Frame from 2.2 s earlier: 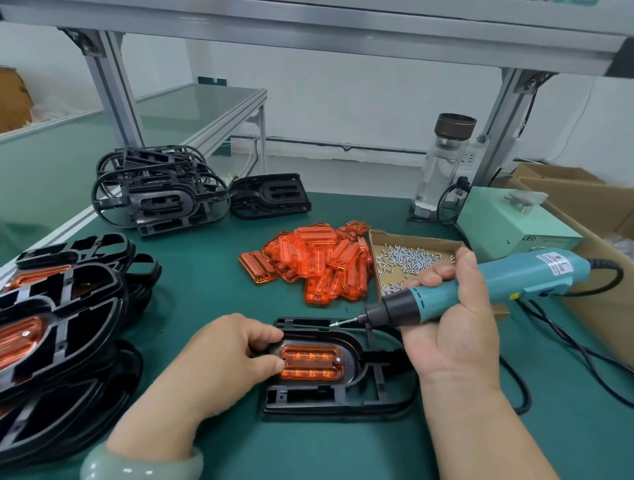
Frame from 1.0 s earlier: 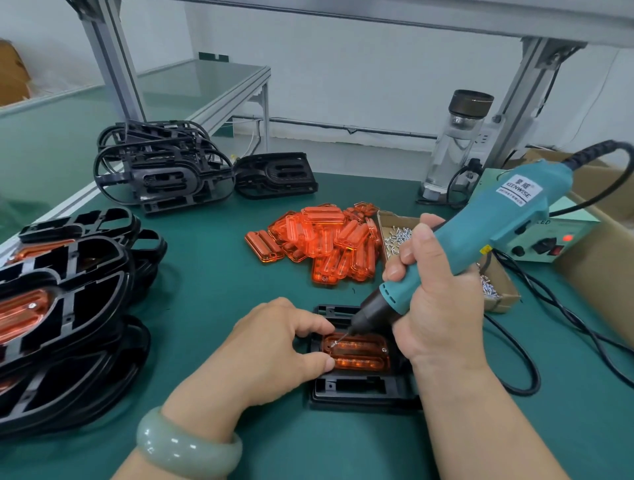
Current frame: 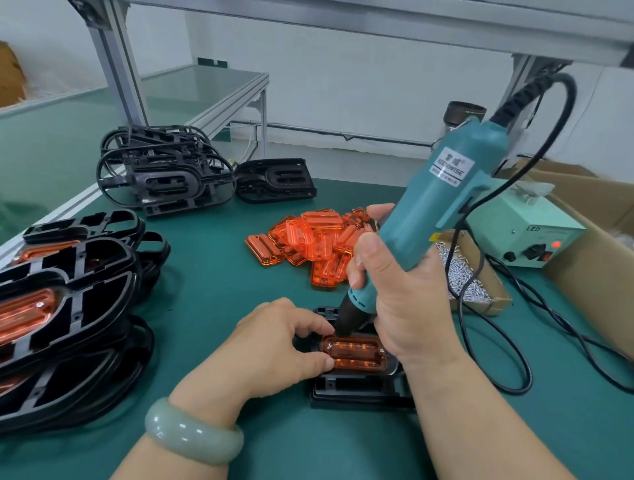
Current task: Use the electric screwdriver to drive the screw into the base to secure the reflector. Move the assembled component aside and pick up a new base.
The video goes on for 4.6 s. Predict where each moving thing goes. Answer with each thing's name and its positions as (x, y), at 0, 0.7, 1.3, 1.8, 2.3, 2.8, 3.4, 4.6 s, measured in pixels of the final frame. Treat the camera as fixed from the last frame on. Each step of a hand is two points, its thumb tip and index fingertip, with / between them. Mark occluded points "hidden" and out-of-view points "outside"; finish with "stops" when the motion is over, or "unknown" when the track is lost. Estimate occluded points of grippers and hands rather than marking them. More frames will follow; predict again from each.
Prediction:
teal electric screwdriver: (421, 218) (371, 200) (380, 205) (386, 205) (414, 217) (525, 224) (511, 246) (508, 259)
black base with orange reflector: (374, 358) (373, 360) (373, 359) (373, 362) (375, 360) (382, 354) (335, 350) (266, 302)
left hand: (337, 359)/(341, 331) (347, 357)/(344, 330) (349, 356)/(343, 329) (348, 356)/(340, 334) (346, 355)/(345, 324) (347, 355)/(346, 323) (304, 337)/(306, 299) (275, 336)/(309, 286)
right hand: (353, 232)/(366, 213) (314, 233)/(315, 209) (312, 240)/(316, 196) (322, 236)/(326, 221) (348, 231)/(355, 219) (475, 196)/(471, 192) (488, 221)/(481, 217) (507, 223)/(502, 228)

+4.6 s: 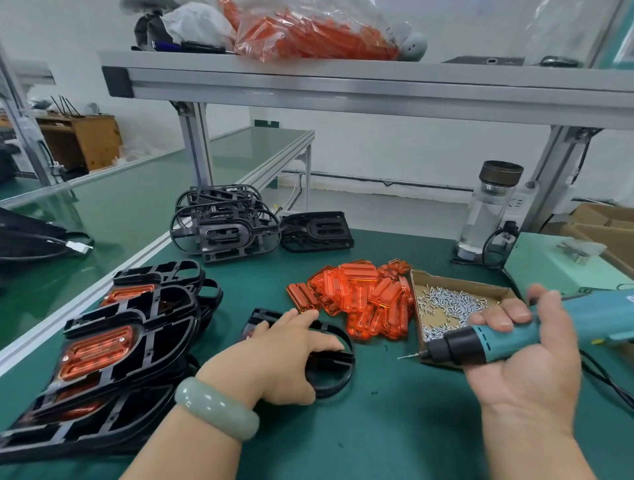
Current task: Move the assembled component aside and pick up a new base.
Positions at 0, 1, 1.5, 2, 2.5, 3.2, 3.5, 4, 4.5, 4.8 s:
teal electric screwdriver: (545, 327) (526, 320) (523, 315) (526, 318) (537, 325) (538, 326) (537, 325) (553, 332) (596, 344) (607, 352)
black base with orange reflector: (302, 351) (258, 326) stops
black plastic base: (316, 230) (316, 230) (316, 230) (316, 241) (365, 281) (391, 380) (393, 382) (403, 331) (378, 349) (371, 369)
left hand: (309, 384)/(343, 337) (325, 260)/(322, 252) (310, 259)/(308, 249) (295, 260)/(304, 252) (335, 298)/(346, 297) (323, 348)/(353, 345) (352, 352)/(332, 300) (392, 330)/(417, 293) (402, 396)/(434, 362) (408, 422)/(434, 409)
right hand: (542, 289)/(536, 294) (512, 292)/(504, 289) (511, 293)/(498, 285) (505, 293)/(499, 289) (530, 292)/(522, 293) (534, 292)/(525, 294) (532, 292)/(520, 294) (555, 294)/(545, 302) (576, 303)/(577, 318) (585, 304)/(588, 327)

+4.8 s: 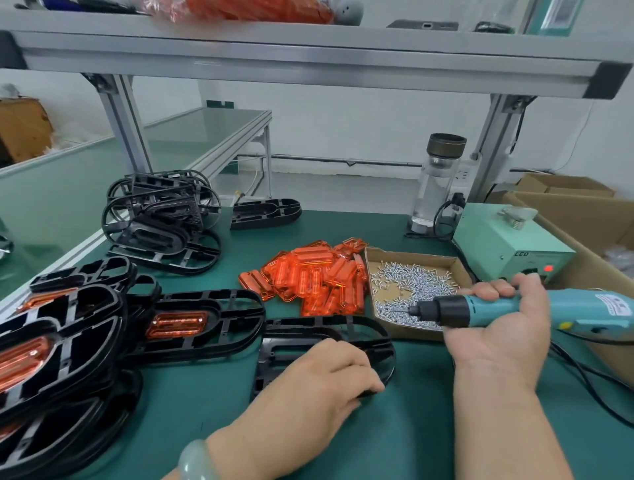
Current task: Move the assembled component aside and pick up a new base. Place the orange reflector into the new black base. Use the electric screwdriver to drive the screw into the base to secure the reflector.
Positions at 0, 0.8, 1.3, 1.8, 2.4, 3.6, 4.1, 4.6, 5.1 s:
teal electric screwdriver: (535, 310) (477, 300) (462, 299) (459, 299) (456, 300) (465, 304) (468, 302) (466, 303) (476, 303)
black plastic base: (322, 351) (331, 363) (331, 363) (331, 363) (331, 363) (331, 363) (338, 374) (339, 371) (347, 371)
orange reflector: hidden hidden hidden (312, 255) (332, 276) (312, 357) (318, 369) (322, 367) (333, 361)
left hand: (359, 399)/(383, 384) (315, 283)/(321, 270) (303, 275)/(303, 262) (293, 253)/(302, 265) (302, 275)/(327, 283) (301, 354)/(318, 356) (287, 363)/(328, 360) (283, 361)/(322, 360) (375, 272)/(392, 262)
right hand: (517, 267)/(519, 289) (465, 261)/(463, 277) (453, 262)/(452, 275) (443, 262)/(445, 275) (441, 262)/(442, 274) (458, 264)/(455, 275) (459, 265)/(457, 276) (454, 264)/(453, 277) (463, 265)/(464, 278)

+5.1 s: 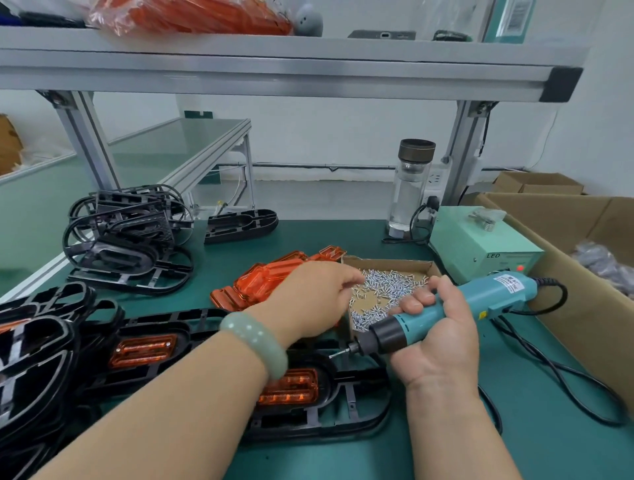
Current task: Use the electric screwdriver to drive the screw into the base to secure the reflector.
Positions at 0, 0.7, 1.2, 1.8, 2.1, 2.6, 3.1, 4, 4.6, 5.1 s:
teal electric screwdriver: (448, 310) (448, 309) (446, 309) (442, 310) (446, 313) (439, 315) (439, 313) (447, 317) (443, 296) (429, 287)
orange reflector: (287, 387) (287, 387) (287, 387) (287, 387) (287, 387) (287, 387) (287, 387) (287, 387) (294, 397) (296, 398)
small silver screw: hidden hidden hidden hidden hidden (312, 347) (313, 348) (309, 344) (322, 376) (315, 390)
left hand: (348, 283)/(366, 272) (380, 298)/(384, 298) (385, 278)/(380, 288) (357, 256)/(362, 258) (296, 312)/(299, 298) (305, 344)/(315, 346) (306, 343)/(317, 355) (273, 343)/(279, 332) (300, 382)/(312, 373) (298, 380)/(310, 372)
right hand: (434, 272)/(436, 285) (431, 273)/(434, 288) (428, 273)/(432, 287) (422, 273)/(428, 287) (432, 275)/(434, 290) (427, 275)/(428, 289) (423, 275)/(424, 285) (427, 274)/(431, 291) (406, 271)/(415, 280) (383, 274)/(391, 273)

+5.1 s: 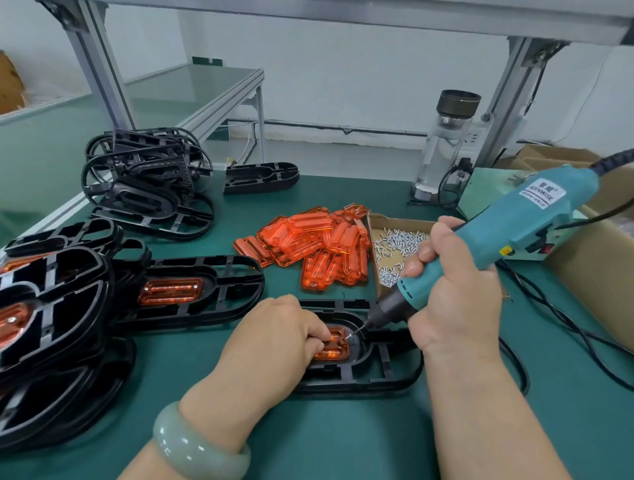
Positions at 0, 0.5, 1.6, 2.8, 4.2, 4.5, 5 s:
teal electric screwdriver: (480, 240) (454, 226) (503, 263) (498, 257) (442, 212) (422, 199) (419, 201)
small silver screw: (349, 337) (348, 339) (343, 295) (346, 312) (343, 341) (341, 341) hidden
left hand: (327, 329)/(338, 322) (328, 329)/(339, 323) (339, 295)/(350, 298) (330, 325)/(337, 320) stops
right hand: (429, 225)/(439, 225) (392, 229)/(403, 224) (486, 225)/(487, 240) (465, 224)/(473, 237) (372, 232)/(371, 216) (355, 227)/(362, 221) (348, 235)/(359, 229)

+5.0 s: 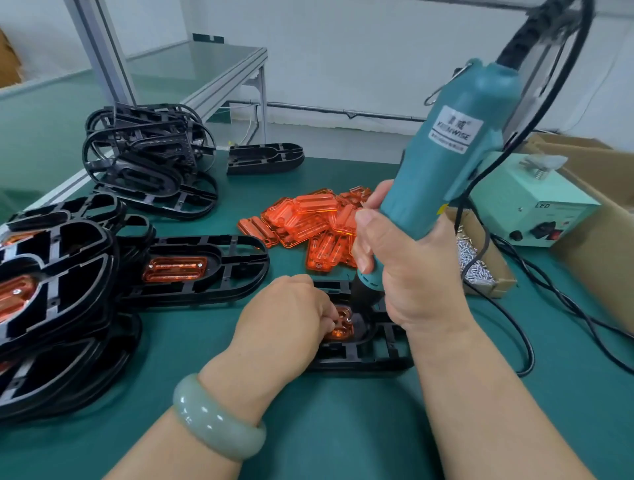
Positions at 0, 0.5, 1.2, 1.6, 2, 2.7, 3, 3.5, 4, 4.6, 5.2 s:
teal electric screwdriver: (433, 178) (472, 199) (559, 230) (549, 231) (541, 229) (524, 234) (504, 245) (487, 249) stops
left hand: (336, 307)/(345, 304) (339, 311)/(346, 303) (381, 240)/(388, 236) (392, 251)/(409, 259) (412, 238)/(406, 247) (336, 235)/(353, 223) (306, 272)/(317, 256) (326, 279)/(342, 281) (329, 281)/(348, 283) (332, 278)/(343, 295) (332, 283)/(342, 280)
right hand: (358, 212)/(370, 206) (388, 219)/(395, 201) (500, 206)/(517, 207) (492, 209)/(509, 208) (485, 206)/(499, 206) (476, 208)/(490, 210) (474, 209)/(482, 218) (476, 211)/(479, 219) (471, 209)/(473, 217) stops

